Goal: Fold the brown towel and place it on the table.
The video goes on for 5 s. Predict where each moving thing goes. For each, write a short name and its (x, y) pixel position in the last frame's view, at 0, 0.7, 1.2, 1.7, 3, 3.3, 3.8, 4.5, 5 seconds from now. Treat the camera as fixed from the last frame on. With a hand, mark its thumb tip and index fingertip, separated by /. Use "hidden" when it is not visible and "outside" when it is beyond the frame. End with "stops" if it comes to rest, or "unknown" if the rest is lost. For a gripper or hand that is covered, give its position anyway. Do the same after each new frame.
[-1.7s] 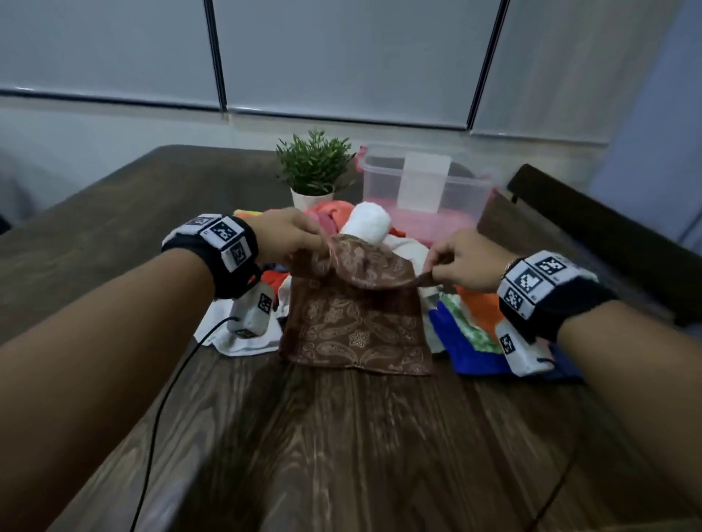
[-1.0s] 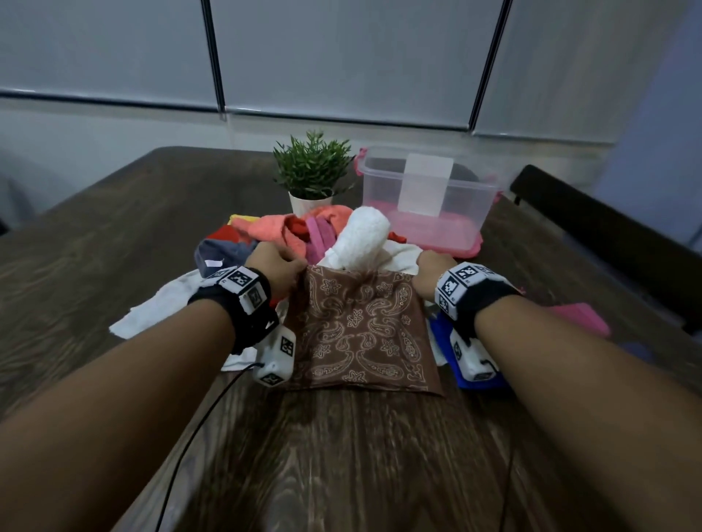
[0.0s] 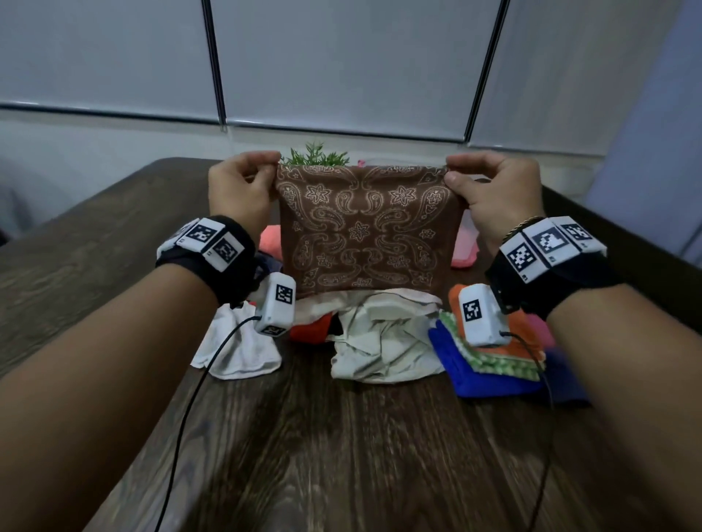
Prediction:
brown paisley towel: (366, 230) (379, 261) (384, 230) (423, 260) (401, 254) (399, 237) (392, 238) (395, 271) (368, 360)
left hand: (269, 167)/(282, 158) (302, 239)/(308, 243) (287, 185)/(305, 169) (333, 260)/(337, 262) (310, 175)/(310, 172) (332, 173)/(334, 154) (316, 181)/(320, 170) (314, 186)/(310, 179) (296, 332)/(304, 326)
right hand: (441, 178)/(443, 164) (440, 197)/(435, 185) (469, 161)/(469, 146) (465, 166)/(461, 152) (493, 175)/(488, 169) (497, 165)/(495, 155) (492, 169)/(491, 168) (500, 182)/(490, 174) (454, 321)/(442, 321)

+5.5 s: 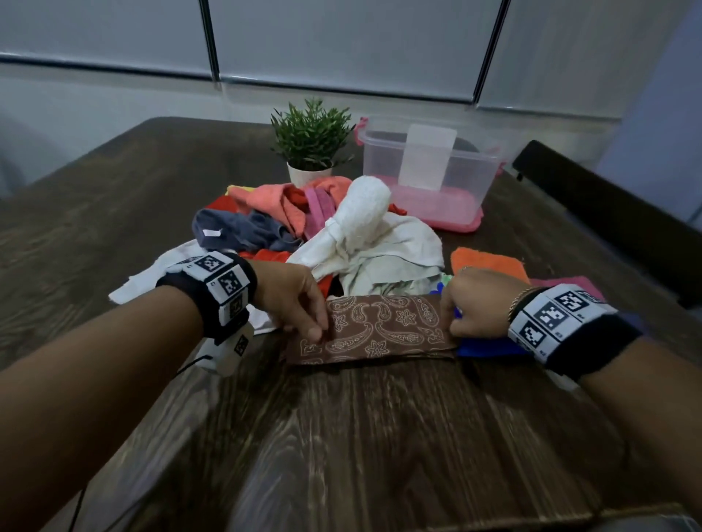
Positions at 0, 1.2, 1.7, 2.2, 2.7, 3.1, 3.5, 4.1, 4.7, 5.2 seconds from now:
brown paisley towel: (375, 328) (387, 241) (405, 228) (384, 238) (386, 333) (388, 330) (378, 316) (372, 283) (489, 253) (492, 268)
left hand: (319, 337)/(325, 330) (372, 172)/(373, 132) (392, 227)/(388, 231) (371, 214)/(381, 198) (331, 314)/(371, 326) (341, 293)/(369, 301) (358, 284)/(352, 285) (363, 254)/(367, 252) (470, 259)/(452, 233) (490, 272)/(469, 279)
right hand: (452, 331)/(451, 332) (403, 207)/(396, 196) (418, 166)/(417, 171) (415, 211)/(423, 184) (405, 351)/(381, 320) (391, 305)/(378, 302) (380, 284)/(379, 263) (379, 261)/(393, 232) (506, 224)/(504, 218) (505, 262)/(510, 252)

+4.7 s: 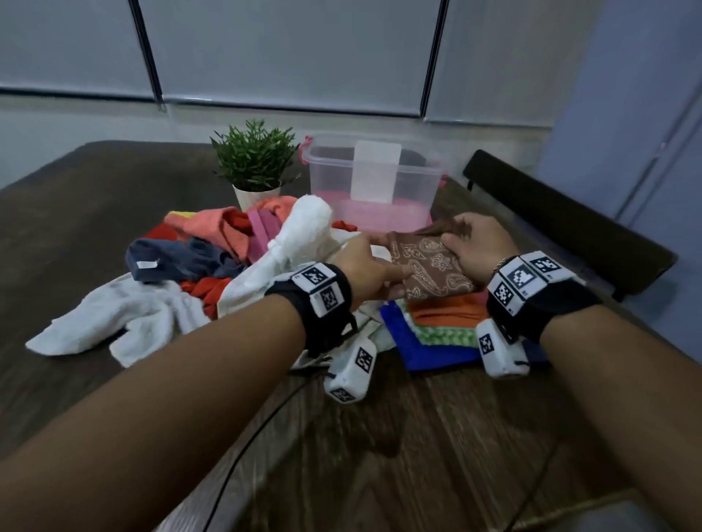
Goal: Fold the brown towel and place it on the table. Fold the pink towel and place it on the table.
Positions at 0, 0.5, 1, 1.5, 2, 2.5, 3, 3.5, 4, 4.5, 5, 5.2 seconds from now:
brown paisley towel: (429, 265) (444, 273) (429, 291) (422, 286) stops
coral pink towel: (214, 226) (214, 226) (214, 226) (214, 226) (229, 223) (233, 208) (255, 197) (280, 171) (327, 210) (347, 192) (324, 180) (323, 125)
left hand: (410, 273)/(393, 248) (432, 284)/(415, 292) (417, 291)/(413, 307) (375, 292)/(385, 294) (216, 230)/(198, 212) (206, 156)/(220, 155) (242, 131)/(269, 127) (222, 43)/(239, 42) (249, 75)/(266, 65) (247, 78)/(257, 90) (236, 74)/(246, 86) (215, 22)/(225, 22)
right hand: (443, 236)/(442, 231) (448, 272)/(454, 261) (414, 275)/(420, 263) (394, 296)/(408, 270) (361, 265)/(361, 256) (297, 215)/(297, 199) (276, 188)/(274, 178) (367, 112)/(363, 108) (388, 90)/(379, 83) (435, 49)/(436, 68) (414, 57)/(411, 71) (420, 25)/(406, 32)

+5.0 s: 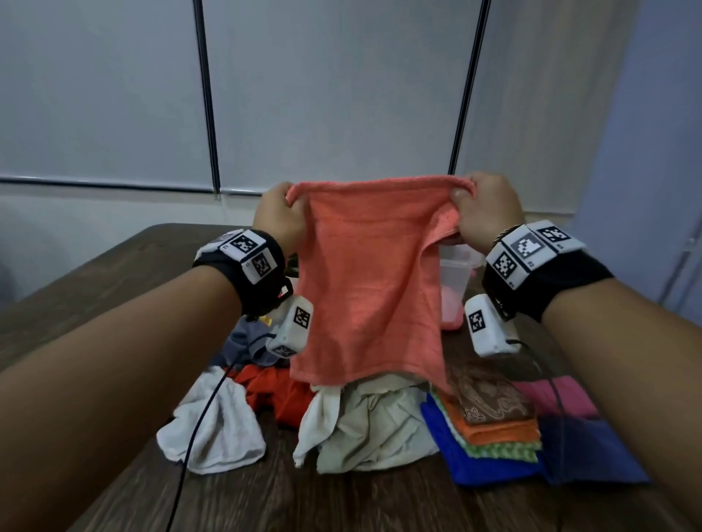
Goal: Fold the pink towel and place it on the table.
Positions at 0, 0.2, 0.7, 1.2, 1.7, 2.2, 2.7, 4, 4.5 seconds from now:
coral pink towel: (371, 280) (374, 236) (368, 380) (359, 419) (362, 396) (355, 396) (340, 406) (350, 472) (345, 473)
left hand: (304, 196)/(311, 206) (295, 164)/(303, 165) (320, 371)/(310, 378) (290, 413)/(282, 414) (294, 358)/(292, 363) (309, 352)/(298, 353) (277, 363)/(270, 362) (274, 401)/(273, 403) (284, 404)/(282, 400)
right hand: (454, 187)/(451, 196) (461, 169)/(448, 172) (418, 369)/(417, 384) (425, 432)/(437, 444) (435, 356)/(425, 359) (405, 372)/(402, 353) (387, 396)/(388, 378) (424, 418)/(422, 419) (396, 425)/(396, 402)

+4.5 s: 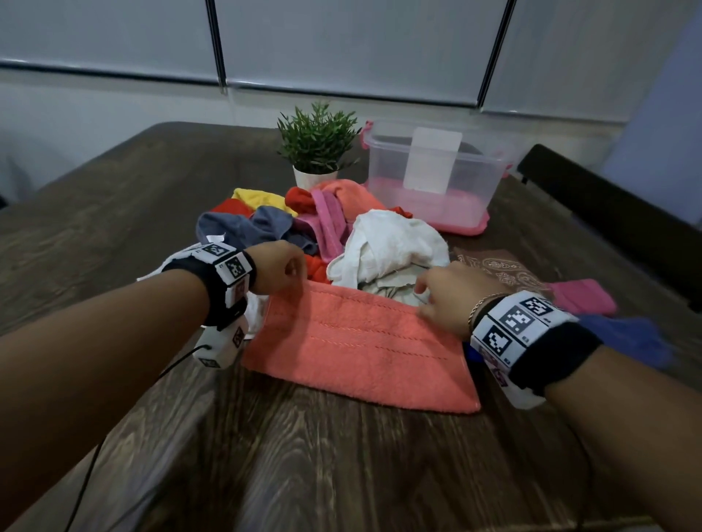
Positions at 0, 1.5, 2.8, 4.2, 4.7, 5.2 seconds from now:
coral pink towel: (362, 346) (384, 228) (376, 170) (386, 335) (385, 337) (404, 281)
left hand: (304, 287)/(301, 283) (351, 105)/(343, 82) (350, 85)/(345, 97) (348, 285)/(348, 287) (375, 284)/(377, 273) (370, 260)/(355, 253)
right hand: (414, 307)/(414, 289) (451, 139)/(446, 133) (465, 133)/(460, 136) (434, 298)/(424, 289) (381, 307)/(385, 255) (417, 236)/(412, 227)

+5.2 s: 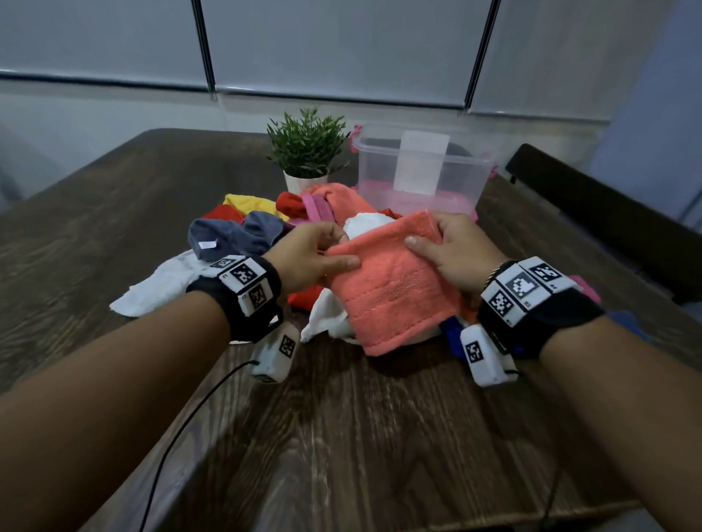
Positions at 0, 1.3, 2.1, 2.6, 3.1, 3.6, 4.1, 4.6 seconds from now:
coral pink towel: (393, 282) (381, 379) (405, 376) (388, 388) (401, 396) (399, 377) (390, 371) (392, 362)
left hand: (359, 263)/(345, 256) (357, 322)/(351, 323) (386, 325)/(382, 329) (372, 346)/(379, 327) (395, 432)/(391, 388) (372, 365)/(371, 356) (369, 356)/(362, 336) (380, 341)/(387, 325)
right hand: (404, 238)/(399, 230) (407, 425)/(414, 416) (423, 332)/(422, 302) (408, 457)/(415, 414) (400, 409)/(415, 402) (415, 363)/(406, 356) (395, 362)/(404, 349) (386, 369)/(386, 336)

